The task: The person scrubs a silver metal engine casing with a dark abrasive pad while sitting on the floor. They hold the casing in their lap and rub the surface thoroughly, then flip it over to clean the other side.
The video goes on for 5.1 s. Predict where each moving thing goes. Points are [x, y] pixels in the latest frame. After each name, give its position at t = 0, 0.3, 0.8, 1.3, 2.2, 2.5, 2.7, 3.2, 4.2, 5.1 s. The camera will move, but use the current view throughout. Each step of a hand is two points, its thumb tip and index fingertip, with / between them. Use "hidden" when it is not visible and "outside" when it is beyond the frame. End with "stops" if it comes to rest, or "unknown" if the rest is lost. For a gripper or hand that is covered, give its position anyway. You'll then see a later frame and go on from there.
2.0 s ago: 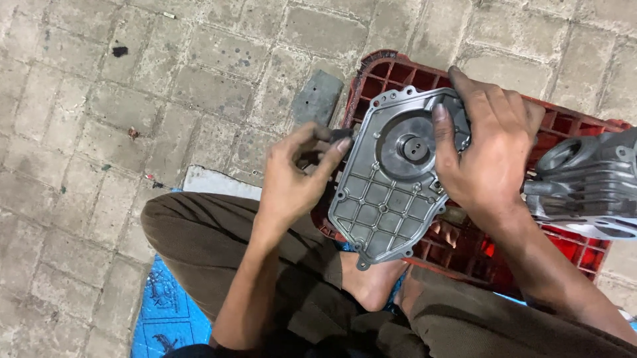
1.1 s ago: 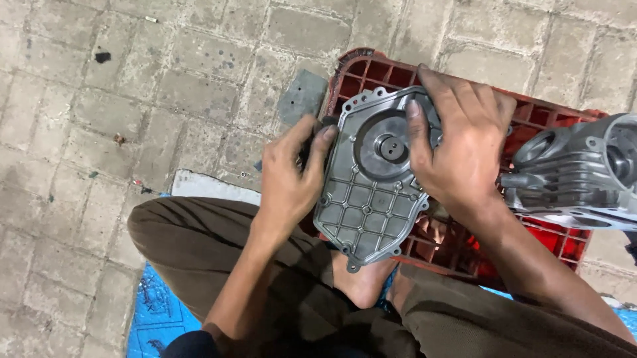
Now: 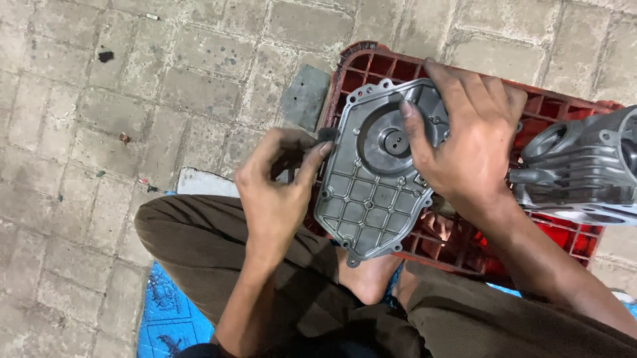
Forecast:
small dark abrasive pad: [327, 134] [329, 143] [332, 144] [333, 151] [335, 124] [331, 136] [335, 120] [336, 116] [330, 126] [330, 125]
left hand: [326, 152]/[312, 144] [320, 154]/[311, 150] [325, 156]/[325, 151] [325, 162]/[325, 153] [330, 134]/[322, 152] [325, 149]/[323, 150] [331, 131]/[330, 150] [333, 127]/[339, 144] [325, 136]/[321, 149] [326, 135]/[325, 143]

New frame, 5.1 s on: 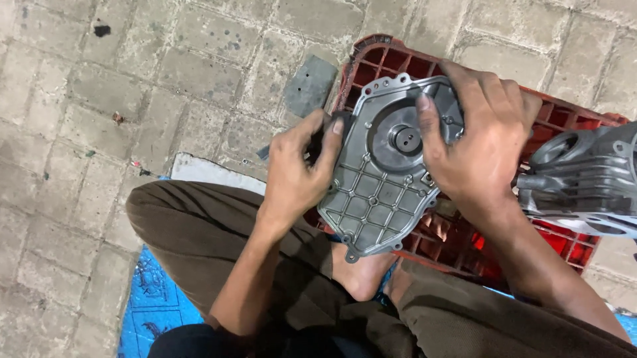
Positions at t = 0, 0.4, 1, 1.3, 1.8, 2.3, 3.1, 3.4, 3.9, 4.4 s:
small dark abrasive pad: [342, 118] [291, 108] [333, 127] [333, 122] [333, 119] [332, 113] [331, 121] [330, 129] [302, 111] [313, 125]
left hand: [337, 128]/[335, 136] [289, 120]/[298, 130] [335, 144]/[323, 129] [329, 132]/[326, 132] [330, 127]/[328, 139] [329, 117]/[328, 138] [332, 133]/[332, 138] [331, 142]/[329, 142] [299, 122]/[305, 116] [304, 132]/[303, 115]

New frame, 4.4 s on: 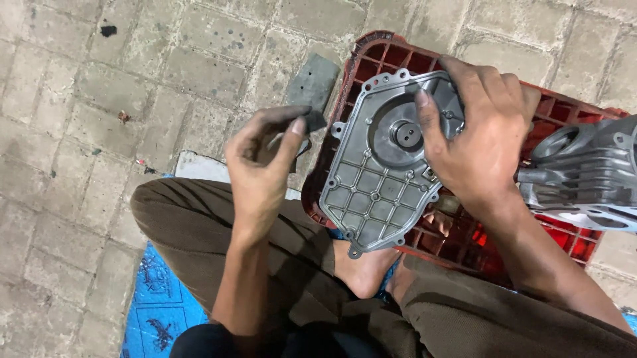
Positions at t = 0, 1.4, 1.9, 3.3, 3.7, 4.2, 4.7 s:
small dark abrasive pad: [314, 120] [334, 120] [336, 118] [335, 130] [334, 120] stops
left hand: [305, 127]/[304, 110] [337, 134]/[332, 119] [332, 130]/[333, 139] [338, 142]/[336, 137] [338, 131]/[341, 137] [338, 123]/[329, 152] [340, 125]/[334, 148]
right hand: [423, 95]/[445, 58] [417, 101]/[446, 59] [418, 104]/[448, 62] [420, 98]/[447, 63] [415, 100]/[442, 62] [413, 96]/[443, 60] [410, 96]/[441, 58]

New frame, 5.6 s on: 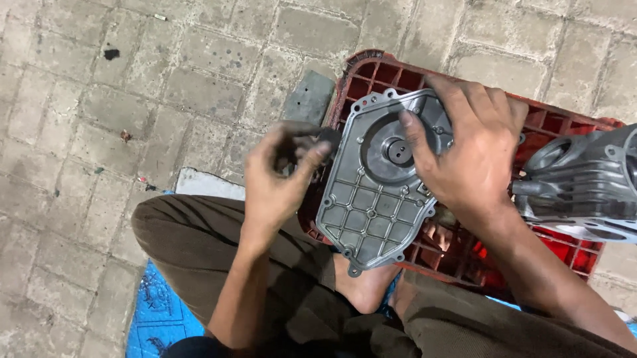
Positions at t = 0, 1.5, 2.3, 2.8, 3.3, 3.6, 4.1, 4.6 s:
small dark abrasive pad: [329, 137] [334, 137] [331, 146] [331, 138] [332, 133] [330, 151] [331, 147] [315, 151]
left hand: [327, 148]/[316, 132] [333, 151]/[329, 146] [335, 160]/[331, 155] [335, 153]/[325, 158] [334, 148]/[326, 157] [333, 165]/[326, 162] [333, 158]/[324, 167] [312, 165]/[310, 147]

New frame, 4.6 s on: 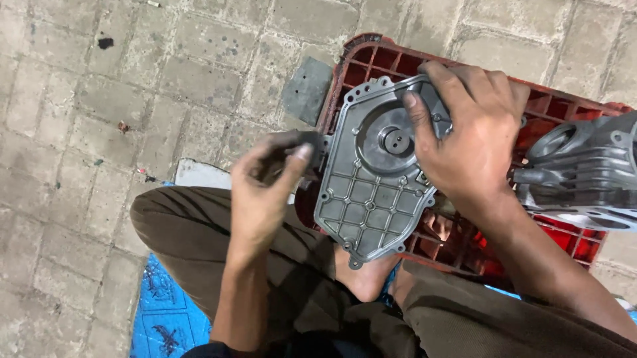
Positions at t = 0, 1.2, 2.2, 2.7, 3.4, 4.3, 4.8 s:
small dark abrasive pad: [311, 143] [329, 138] [326, 178] [326, 169] [346, 102] [321, 190] [341, 109]
left hand: [307, 157]/[305, 139] [326, 152]/[322, 144] [320, 191]/[311, 182] [319, 185]/[313, 175] [336, 113]/[328, 114] [319, 205]/[307, 203] [336, 119]/[329, 123]

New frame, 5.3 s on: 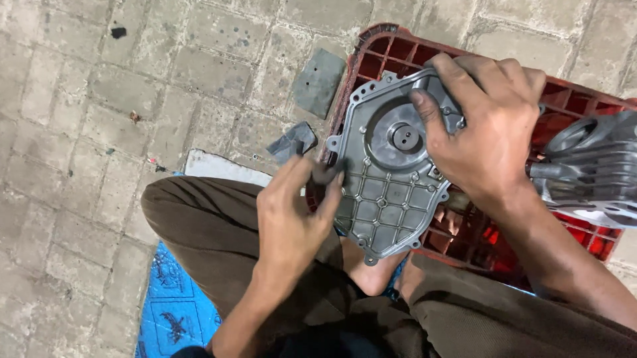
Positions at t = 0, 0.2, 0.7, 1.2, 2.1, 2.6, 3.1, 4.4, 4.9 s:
small dark abrasive pad: [338, 169] [335, 192] [352, 108] [334, 179] [294, 190] [342, 159] [329, 216] [337, 173] [336, 191]
left hand: [337, 182]/[326, 183] [328, 206]/[315, 212] [346, 122]/[331, 121] [333, 193]/[317, 197] [287, 204]/[273, 186] [337, 166]/[323, 164] [328, 224]/[318, 225] [330, 182]/[328, 180] [326, 200]/[331, 182]

